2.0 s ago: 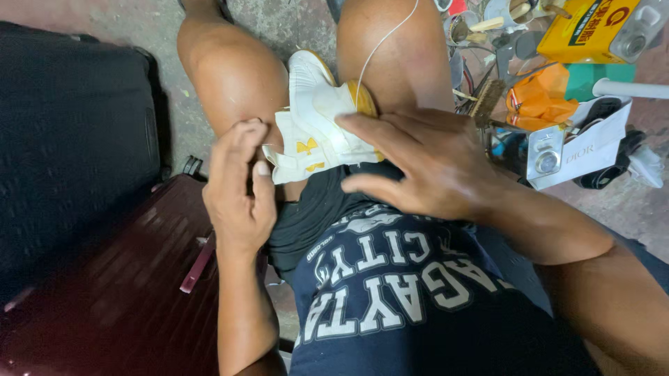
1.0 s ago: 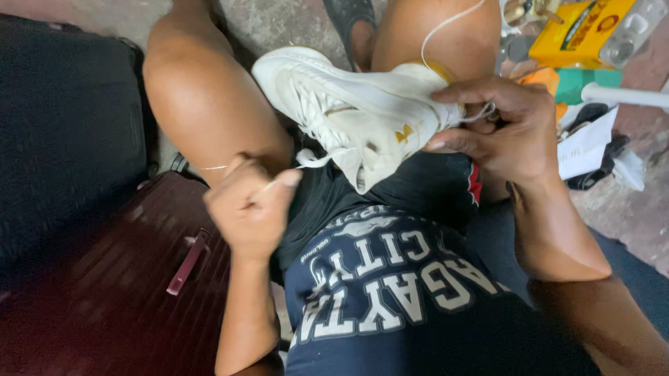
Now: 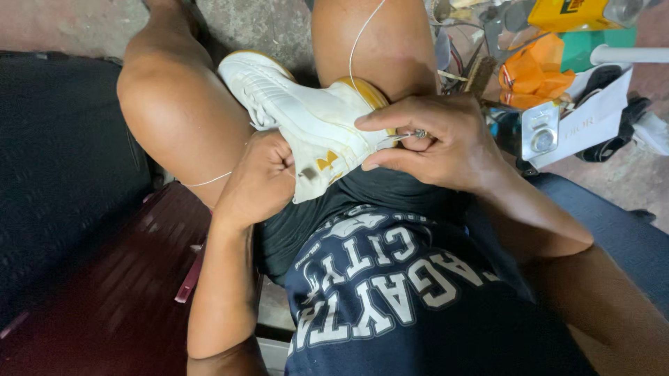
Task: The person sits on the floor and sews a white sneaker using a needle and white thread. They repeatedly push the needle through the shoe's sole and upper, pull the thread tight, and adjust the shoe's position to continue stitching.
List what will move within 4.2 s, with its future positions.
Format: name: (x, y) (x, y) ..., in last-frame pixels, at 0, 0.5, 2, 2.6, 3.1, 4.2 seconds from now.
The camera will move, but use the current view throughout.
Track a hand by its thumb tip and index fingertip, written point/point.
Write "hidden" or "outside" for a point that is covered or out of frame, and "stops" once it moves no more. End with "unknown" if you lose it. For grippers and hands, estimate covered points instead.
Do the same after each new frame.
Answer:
white sneaker with gold sole: (311, 120) (305, 129) (271, 118) (306, 127) (308, 109) (310, 109)
sewing awl: (418, 134) hidden hidden hidden (395, 145) (402, 133)
white thread: (209, 181) (213, 183) (209, 190) (394, 99) (391, 50) (391, 50)
left hand: (306, 165)/(325, 155) (317, 159)/(322, 150) (313, 171)/(312, 171) (299, 175)/(303, 161) (350, 155)/(335, 138) (347, 153)/(336, 145)
right hand: (370, 166)/(366, 124) (439, 139)/(416, 69) (266, 150)/(286, 130) (439, 64)/(419, 86) (418, 151)/(404, 139) (422, 156)/(408, 130)

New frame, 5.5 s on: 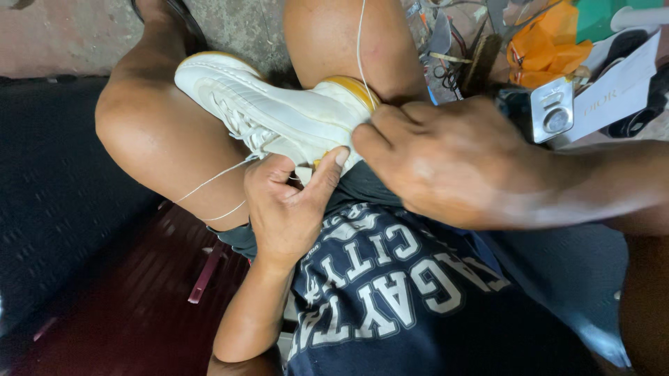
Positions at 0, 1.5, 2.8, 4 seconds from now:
white sneaker with gold sole: (284, 115) (340, 71) (332, 86) (254, 137)
white thread: (360, 52) (360, 52) (360, 52) (322, 154)
left hand: (344, 152)/(332, 148) (317, 132)/(323, 113) (331, 131)/(342, 121) (318, 191)/(296, 181)
right hand: (397, 154)/(388, 139) (424, 61)/(406, 52) (389, 92)/(393, 85) (362, 175)/(394, 140)

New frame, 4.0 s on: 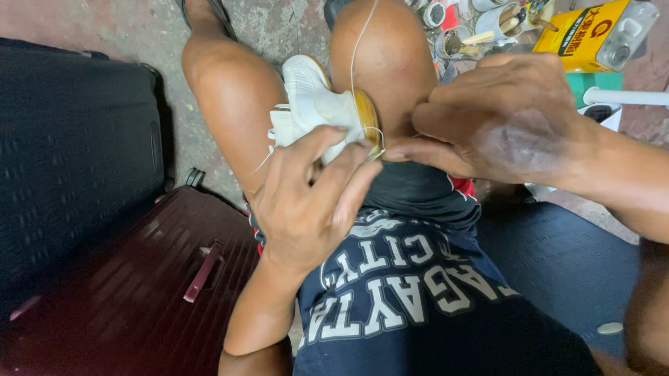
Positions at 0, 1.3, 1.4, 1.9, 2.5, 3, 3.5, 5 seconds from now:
white sneaker with gold sole: (319, 110) (309, 101) (307, 102) (307, 103) (319, 122) (342, 110) (344, 114) (305, 88)
sewing awl: (389, 153) hidden hidden (361, 171) (384, 137) (444, 110) (446, 133) (375, 57)
white thread: (376, 136) (377, 96) (366, 101) (356, 170) (385, 137) (246, 162) (241, 160) (258, 135)
left hand: (365, 170)/(352, 155) (383, 183)/(319, 96) (382, 183)/(315, 93) (365, 175)/(317, 99) (279, 179)/(273, 173) (195, 178)/(192, 196) (346, 159)/(344, 145) (351, 162)/(362, 142)
right hand: (404, 164)/(436, 136) (436, 78)/(454, 74) (500, 32)/(517, 35) (383, 161)/(367, 135) (355, 169)/(355, 117) (395, 143)/(403, 99) (401, 162)/(408, 116) (365, 84)/(367, 77)

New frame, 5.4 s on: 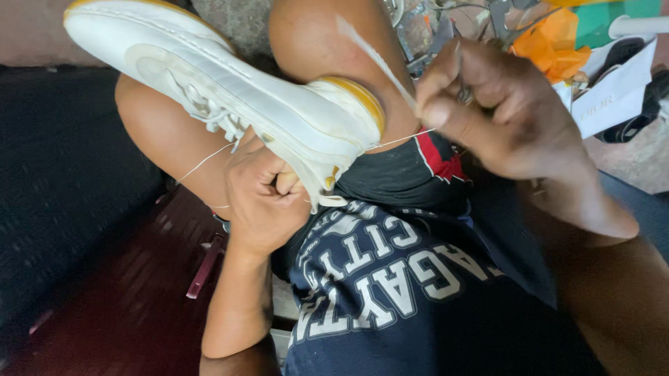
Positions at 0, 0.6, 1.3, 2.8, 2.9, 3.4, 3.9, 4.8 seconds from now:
white sneaker with gold sole: (246, 99) (245, 101) (211, 92) (274, 92) (276, 92) (275, 94) (274, 94) (261, 89)
sewing awl: (460, 84) (462, 122) (324, 94) (384, 141) (386, 141) (388, 138) (389, 135) hidden
white thread: (402, 138) (405, 114) (205, 174) (343, 58) stops
left hand: (305, 169)/(310, 161) (308, 165)/(313, 139) (314, 167)/(304, 173) (333, 147)/(322, 135) (332, 148)/(321, 136) (333, 149)/(324, 137) (335, 149)/(327, 140) (342, 144)/(336, 136)
right hand: (428, 124)/(423, 117) (441, 124)/(434, 136) (291, 96)/(329, 96) (407, 148)/(391, 130) (408, 147)/(392, 130) (416, 158)/(399, 134) (403, 135)/(395, 127) (402, 147)/(395, 134)

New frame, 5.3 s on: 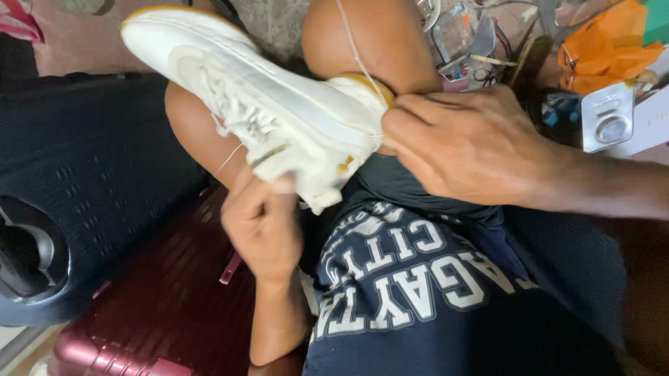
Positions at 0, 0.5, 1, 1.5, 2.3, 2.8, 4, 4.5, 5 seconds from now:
white sneaker with gold sole: (272, 104) (309, 105) (313, 96) (316, 94) (319, 88) (313, 94) (282, 94) (284, 94) (272, 103)
sewing awl: hidden (453, 127) (457, 113) (456, 102) (469, 97) (455, 103) hidden hidden (423, 110)
white thread: (358, 54) (303, 180) (309, 169) (310, 164) (289, 162) (238, 219) (363, 64) (360, 45) (392, 121)
left hand: (288, 176)/(289, 168) (281, 194)/(266, 182) (288, 191)/(271, 177) (287, 202)/(274, 178) (278, 175)/(252, 156) (173, 257)/(180, 258) (320, 147)/(337, 137) (308, 151)/(295, 165) (288, 156)/(297, 150)
right hand: (388, 141)/(396, 128) (412, 132)/(425, 122) (420, 119)/(428, 111) (427, 109)/(430, 103) (439, 109)/(441, 100) (424, 116)/(428, 105) (387, 144)/(403, 132) (399, 143)/(427, 121) (418, 147)/(476, 94)

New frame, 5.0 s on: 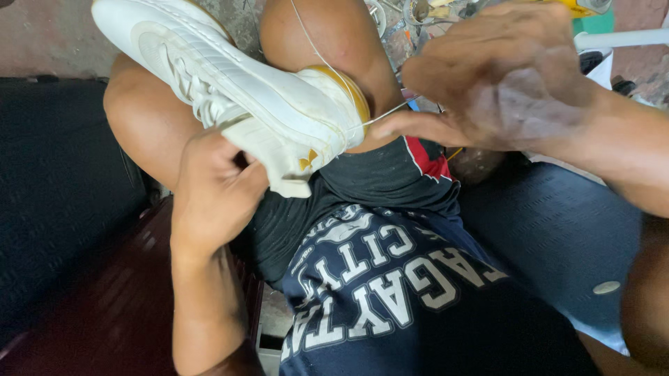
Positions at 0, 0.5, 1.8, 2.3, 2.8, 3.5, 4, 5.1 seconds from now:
white sneaker with gold sole: (251, 96) (269, 100) (251, 103) (254, 97) (252, 98) (285, 94) (275, 102) (272, 102)
sewing awl: (402, 104) (402, 121) (436, 135) (403, 149) (380, 158) (390, 141) (407, 120) (401, 122)
white thread: (361, 123) (361, 126) (368, 164) (356, 108) (352, 177) (395, 147) (395, 126) (183, 186)
left hand: (268, 152)/(278, 146) (266, 196)/(232, 183) (324, 180)/(317, 134) (372, 182)/(288, 109) (374, 178)/(284, 102) (281, 146)/(292, 127) (194, 149)/(203, 164) (91, 202)/(93, 227)
right hand: (400, 140)/(449, 91) (389, 156)/(442, 113) (424, 172)/(416, 168) (382, 80)/(395, 81) (406, 143)/(389, 115) (342, 170)/(346, 117) (363, 155)/(365, 111) (358, 150)/(358, 107)

